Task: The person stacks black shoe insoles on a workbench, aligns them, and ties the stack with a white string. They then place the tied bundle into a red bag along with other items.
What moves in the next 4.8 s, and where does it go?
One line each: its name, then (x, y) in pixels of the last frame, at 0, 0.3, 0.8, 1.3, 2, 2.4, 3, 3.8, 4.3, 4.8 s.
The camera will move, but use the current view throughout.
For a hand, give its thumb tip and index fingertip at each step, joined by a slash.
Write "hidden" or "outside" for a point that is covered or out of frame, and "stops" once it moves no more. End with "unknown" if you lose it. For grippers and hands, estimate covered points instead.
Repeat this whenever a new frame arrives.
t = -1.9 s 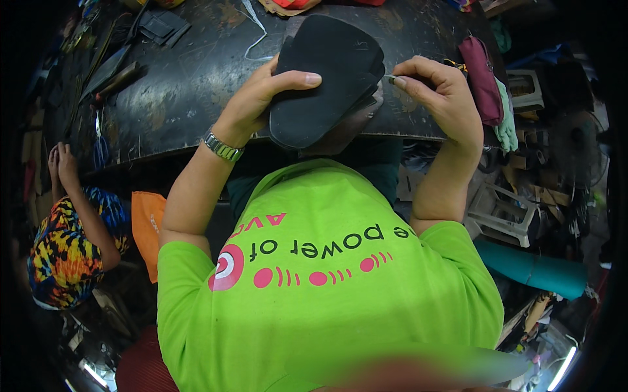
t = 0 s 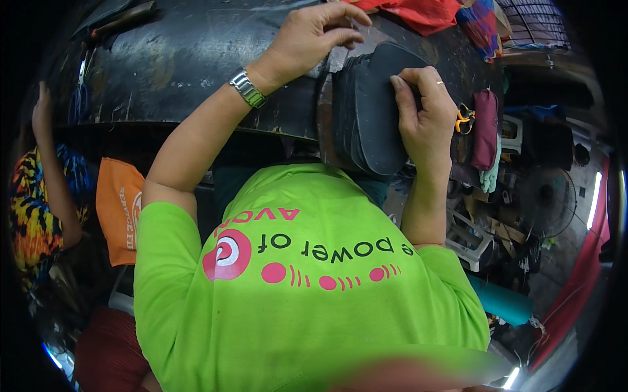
white string: (351, 29) (387, 28) (388, 43) (390, 72) (388, 55) (382, 53) (378, 66) (384, 100) (394, 84) (396, 69)
left hand: (358, 35)/(367, 26) (387, 51)/(407, 15) (396, 57)/(402, 52) (395, 91)/(421, 88) (360, 79)/(362, 29) (369, 65)/(368, 10) (351, 63)/(362, 51) (362, 83)/(376, 77) (371, 73)/(385, 67) (380, 65)/(389, 51)
right hand: (396, 80)/(404, 80) (394, 80)/(400, 74) (389, 80)/(400, 50) (381, 80)/(384, 62) (396, 77)/(396, 66) (389, 82)/(387, 73) (384, 89)/(382, 75) (418, 60)/(402, 41) (380, 35)/(364, 26) (424, 69)/(427, 42)

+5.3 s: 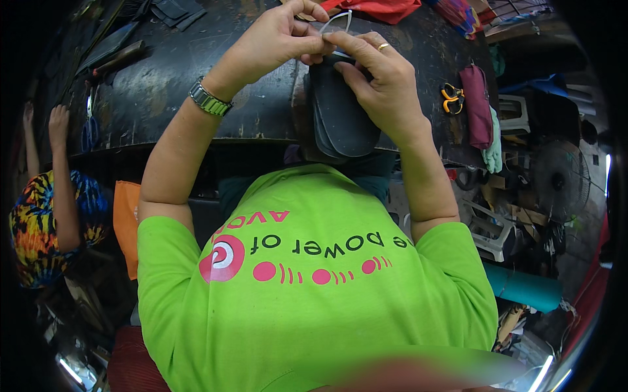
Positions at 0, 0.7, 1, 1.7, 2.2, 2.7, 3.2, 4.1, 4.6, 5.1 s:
white string: (336, 25) (341, 61) (335, 58) (336, 52) (335, 58) (333, 52) (334, 60) (334, 59) (340, 59) (342, 61)
left hand: (328, 43)/(326, 22) (327, 57)/(330, 47) (329, 51)/(332, 46) (312, 48)/(314, 47) (317, 55)/(319, 53) (314, 53)/(320, 51) (316, 55)/(319, 50) (316, 56)/(322, 54) (314, 58)/(318, 53) (307, 52)/(311, 51)
right hand: (342, 63)/(336, 39) (345, 59)/(340, 44) (331, 65)/(330, 34) (356, 51)/(350, 53) (357, 65)/(351, 69) (356, 48)/(346, 45) (345, 73)/(346, 62) (348, 69)/(346, 63) (356, 78)/(370, 69) (363, 85)/(377, 73)

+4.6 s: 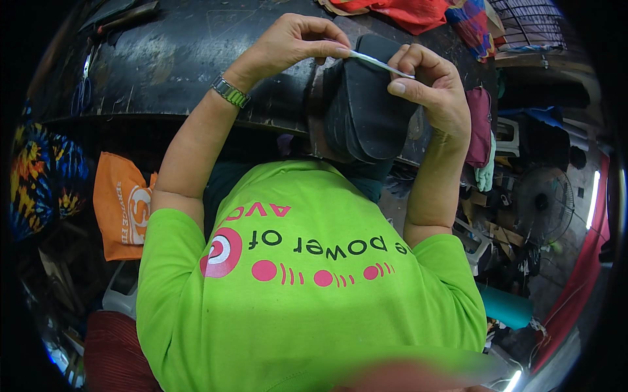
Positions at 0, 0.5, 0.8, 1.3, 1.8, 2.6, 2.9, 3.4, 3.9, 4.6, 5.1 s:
white string: (373, 62) (373, 64) (372, 55) (363, 53) (354, 48) (341, 34) (343, 32) (355, 33) (378, 38) (373, 23) (364, 49)
left hand: (344, 54)/(347, 50) (338, 47)/(341, 46) (337, 38)/(339, 38) (329, 26)/(340, 27) (313, 8)/(318, 9) (291, 64)/(297, 49) (325, 55)/(329, 47) (330, 45)/(342, 37) (357, 51)/(369, 42) (356, 33)/(358, 27) (357, 42)/(357, 35)
right hand: (389, 86)/(403, 79) (393, 93)/(406, 84) (388, 84)/(397, 72) (377, 79)/(382, 65) (366, 76)/(375, 47) (374, 52)/(378, 44) (374, 51)/(380, 43) (380, 45)/(384, 39) (375, 46)/(375, 37) (363, 60)/(372, 40) (372, 55)/(369, 42)

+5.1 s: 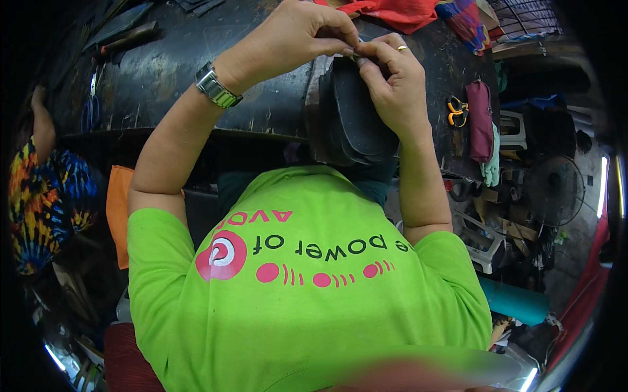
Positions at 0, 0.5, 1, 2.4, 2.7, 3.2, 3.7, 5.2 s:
white string: (355, 53) (357, 57) (360, 62) (367, 71) (371, 70) (355, 64) (363, 69) (356, 45)
left hand: (347, 47)/(347, 41) (355, 40)/(352, 48) (333, 55)/(331, 55) (325, 50)/(338, 44) (325, 49)/(335, 44) (316, 48)/(326, 44) (319, 53)/(326, 47) (332, 38)/(344, 42)
right hand: (363, 58)/(359, 46) (353, 53)/(357, 30) (417, 52)/(397, 81) (431, 82)/(382, 58) (433, 72)/(401, 47) (424, 90)/(389, 55) (389, 94)/(405, 60) (377, 64)/(371, 58)

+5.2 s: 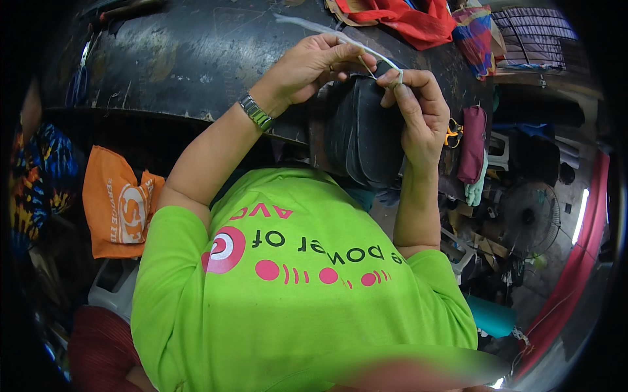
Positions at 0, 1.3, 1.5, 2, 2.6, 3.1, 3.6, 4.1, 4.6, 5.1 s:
white string: (378, 59) (382, 67) (379, 67) (368, 55) (365, 52) (359, 59) (370, 78) (345, 41) (350, 73) (358, 43)
left hand: (352, 45)/(363, 52) (366, 30)/(369, 49) (366, 32)/(366, 48) (357, 48)/(352, 42) (354, 65)/(339, 57) (356, 61)/(337, 66) (366, 83)/(372, 80) (352, 75)/(354, 76) (351, 88)/(358, 76) (348, 73)/(348, 74)
right hand: (397, 84)/(392, 77) (406, 88)/(401, 81) (409, 85)/(402, 78) (391, 73)/(387, 71) (389, 69)/(384, 68) (387, 78)/(384, 76) (397, 99)/(405, 92) (371, 84)/(377, 40) (363, 88)/(368, 49) (365, 79)/(375, 52)

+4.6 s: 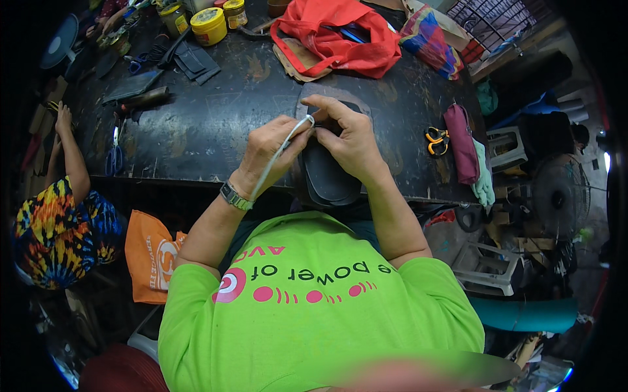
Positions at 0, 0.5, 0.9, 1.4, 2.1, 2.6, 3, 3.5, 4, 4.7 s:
stack of black insoles: (330, 159) (330, 159) (330, 159) (330, 159) (330, 159) (330, 152) (316, 150) (243, 106) stops
white string: (302, 123) (302, 98) (307, 99) (265, 98) (316, 125) (222, 87) stops
left hand: (307, 134)/(308, 123) (303, 124)/(306, 125) (306, 123)/(310, 126) (306, 130)/(304, 124) (305, 128)/(305, 126) (287, 129)/(289, 123) (298, 148)/(297, 130) (233, 109)/(230, 96) (275, 93)/(267, 63) (349, 95)/(357, 77)
right hand: (317, 131)/(307, 101) (315, 124)/(314, 101) (318, 128)/(310, 111) (316, 126)/(312, 118) (323, 131)/(321, 121) (345, 125)/(352, 112) (343, 121)/(337, 108) (301, 63)/(314, 34) (353, 91)/(348, 81) (297, 86)/(299, 69)

